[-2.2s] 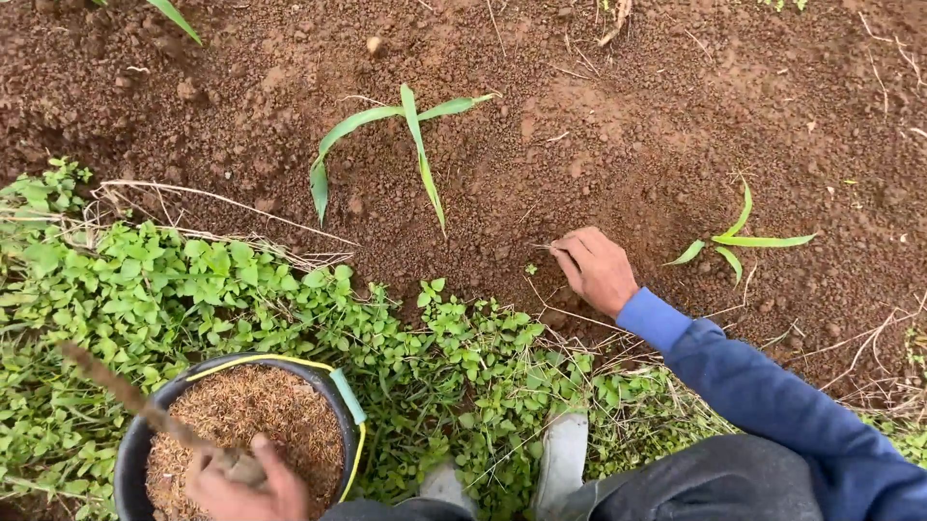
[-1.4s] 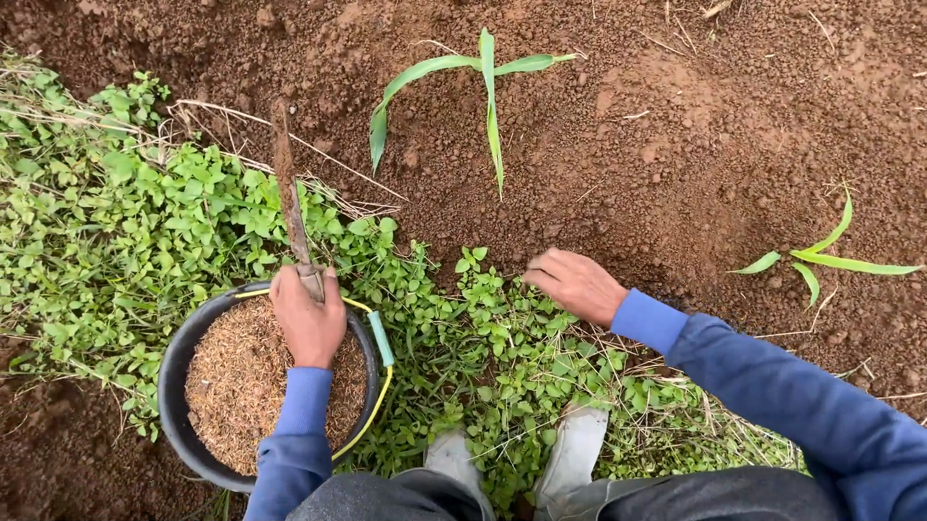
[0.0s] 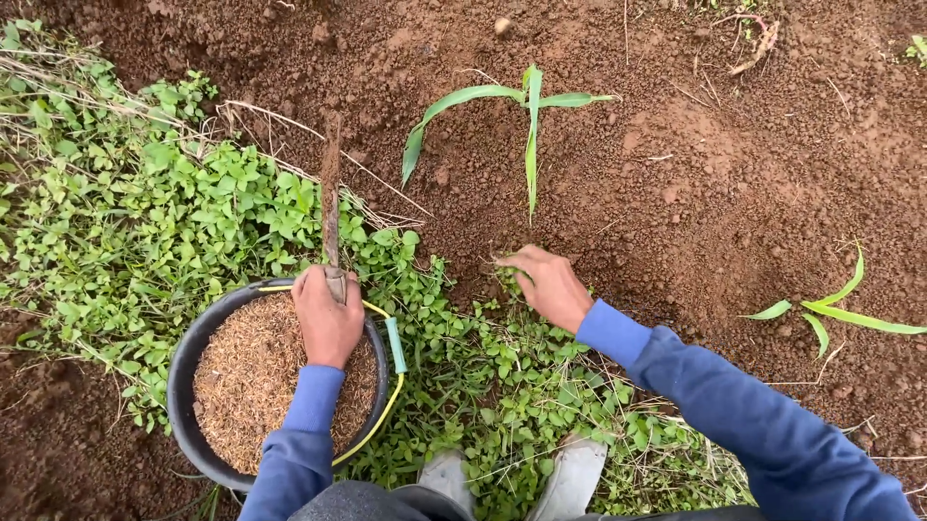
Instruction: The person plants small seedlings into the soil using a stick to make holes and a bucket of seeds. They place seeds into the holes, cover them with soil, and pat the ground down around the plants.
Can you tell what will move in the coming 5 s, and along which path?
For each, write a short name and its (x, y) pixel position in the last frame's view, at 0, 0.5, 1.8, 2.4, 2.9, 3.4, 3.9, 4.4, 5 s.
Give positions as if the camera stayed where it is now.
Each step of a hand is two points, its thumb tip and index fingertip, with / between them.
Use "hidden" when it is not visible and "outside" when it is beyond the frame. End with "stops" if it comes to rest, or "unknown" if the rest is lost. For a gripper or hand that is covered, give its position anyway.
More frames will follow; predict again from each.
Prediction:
right hand: (517, 275)/(498, 265) (534, 263)/(534, 257) (597, 233)/(604, 232) (558, 163)/(564, 179) (669, 154)/(674, 146) (621, 198)/(616, 190) (591, 212)/(592, 207) (550, 243)/(549, 232) (543, 198)/(549, 197)

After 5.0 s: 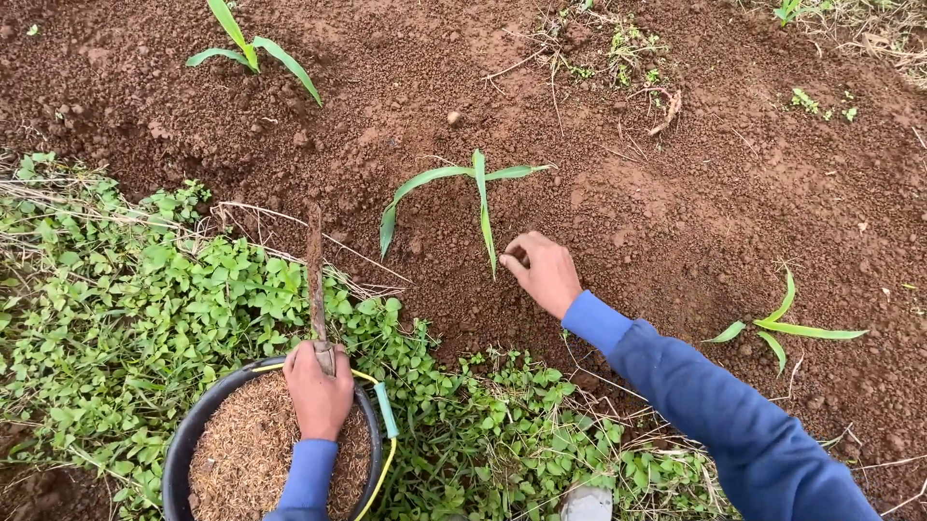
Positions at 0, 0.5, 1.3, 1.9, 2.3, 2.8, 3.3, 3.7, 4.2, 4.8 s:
right hand: (503, 261)/(509, 259) (511, 243)/(510, 244) (481, 259)/(489, 256) (477, 325)/(489, 321) (496, 266)/(503, 255) (467, 331)/(492, 329) (498, 251)/(498, 248) (489, 278)/(500, 275) (481, 286)/(483, 280) (508, 241)/(513, 235)

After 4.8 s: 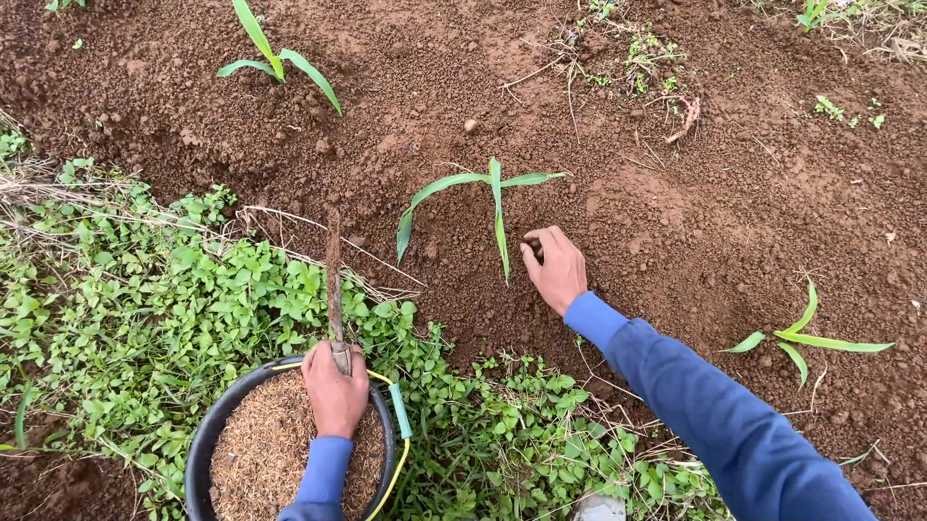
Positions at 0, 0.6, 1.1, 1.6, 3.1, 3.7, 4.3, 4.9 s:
dried root piece: (688, 120) (688, 120) (688, 120) (688, 120) (688, 120) (688, 120) (696, 116) (599, 310)
right hand: (524, 246)/(528, 240) (515, 245)/(515, 242) (520, 252)/(523, 254) (527, 244)/(530, 246) (579, 271)/(572, 275) (631, 170)/(630, 177) (689, 143)/(684, 129) (606, 278)/(589, 274)

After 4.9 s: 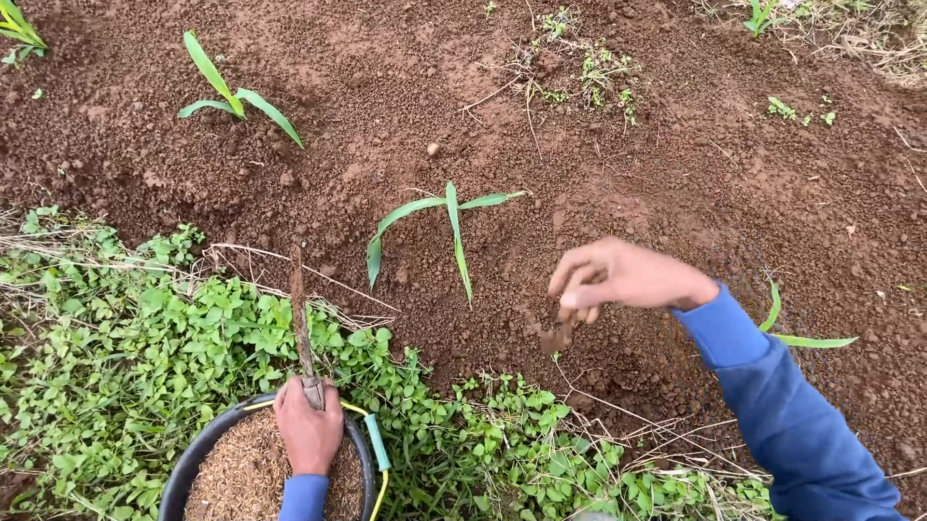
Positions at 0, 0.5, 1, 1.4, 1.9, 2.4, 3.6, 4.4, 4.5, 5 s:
right hand: (569, 297)/(553, 293) (546, 374)/(579, 360) (494, 305)/(492, 297) (477, 278)/(475, 271) (485, 297)/(486, 291) (477, 331)/(480, 331) (477, 301)/(490, 299) (475, 343)/(462, 301) (471, 347)/(451, 301) (501, 310)/(490, 305)

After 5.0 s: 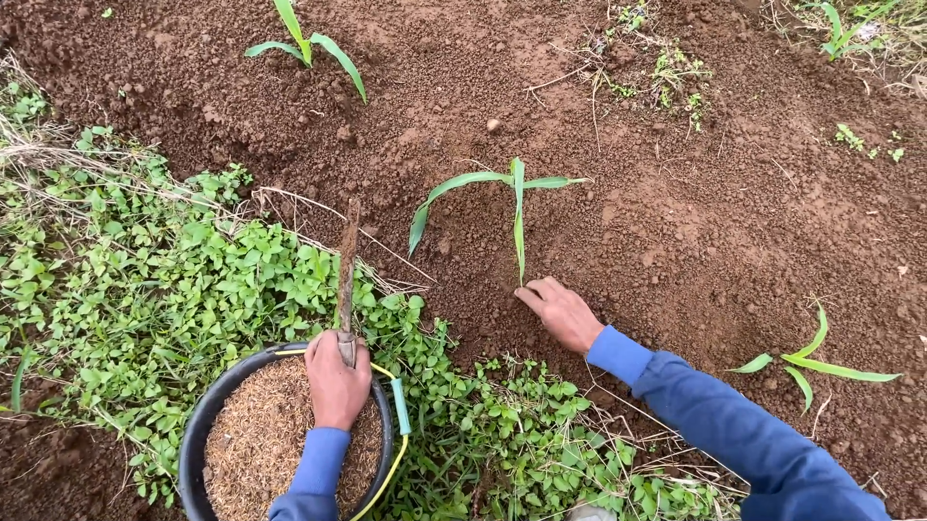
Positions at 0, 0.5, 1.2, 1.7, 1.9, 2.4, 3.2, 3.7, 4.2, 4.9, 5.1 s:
rusty machete: (346, 281) (344, 280) (345, 279) (345, 282) (343, 282) (344, 281) (345, 281) (351, 284) (157, 390) (110, 362) (49, 312)
black bucket of grain mix with yellow handle: (287, 441) (287, 441) (287, 441) (287, 441) (287, 441) (287, 441) (287, 441) (287, 441) (287, 441) (268, 409) (225, 376)
left hand: (357, 343)/(350, 346) (357, 342)/(350, 346) (359, 342)/(352, 345) (361, 342)/(353, 359) (361, 342)/(354, 358) (360, 343)/(354, 357) (360, 342)/(354, 356) (358, 345)/(349, 357) (199, 450)/(182, 466) (166, 419)/(152, 432) (115, 371)/(102, 391)
right hand: (533, 300)/(523, 293) (555, 194)/(554, 166) (504, 252)/(500, 216) (476, 246)/(475, 203) (477, 242)/(477, 200) (486, 251)/(462, 234) (483, 218)/(482, 179) (482, 233)/(470, 196) (411, 379)/(425, 363) (355, 396)/(365, 396) (318, 351)/(327, 356)

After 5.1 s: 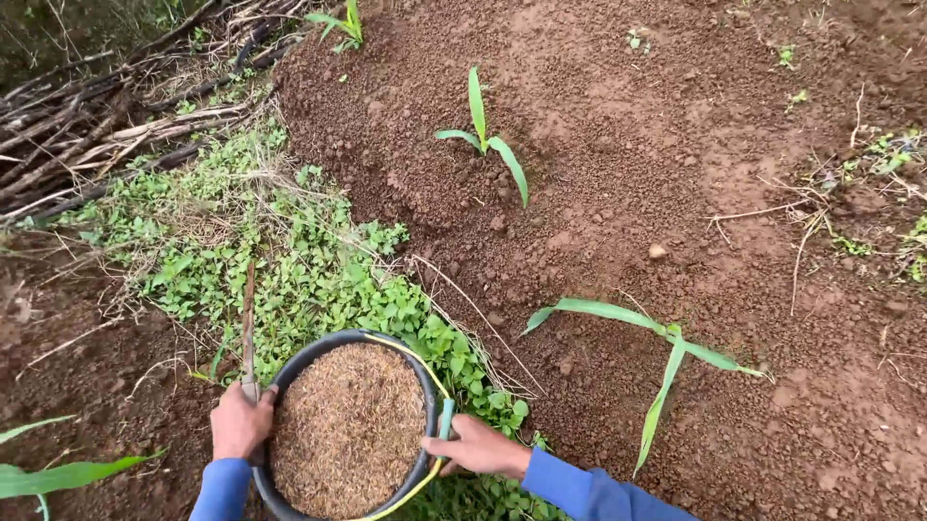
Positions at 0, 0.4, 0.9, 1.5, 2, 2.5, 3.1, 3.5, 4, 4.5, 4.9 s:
rusty machete: (248, 330) (216, 245) (234, 237) (259, 231) (405, 187) (444, 184) (466, 201) (440, 176) (430, 175) (456, 187) (443, 181)
black bucket of grain mix with yellow handle: (346, 427) (308, 326) (307, 317) (319, 320) (301, 300) stops
left hand: (275, 388)/(263, 401) (245, 309)/(230, 316) (251, 289)/(245, 294) (267, 278)/(259, 279) (360, 230)/(362, 221) (410, 225)/(402, 230) (446, 240)/(442, 240) (410, 215)/(420, 195) (401, 222)/(411, 188) (446, 227)/(441, 217) (424, 219)/(424, 206)
right hand: (423, 442)/(429, 445) (378, 335)/(391, 342) (361, 310)/(370, 315) (315, 322)/(311, 288) (392, 255)/(399, 265) (475, 184)/(500, 157) (482, 184)/(501, 159) (485, 198)/(486, 171) (488, 203)/(490, 171) (494, 210)/(490, 167) (497, 215)/(495, 168)

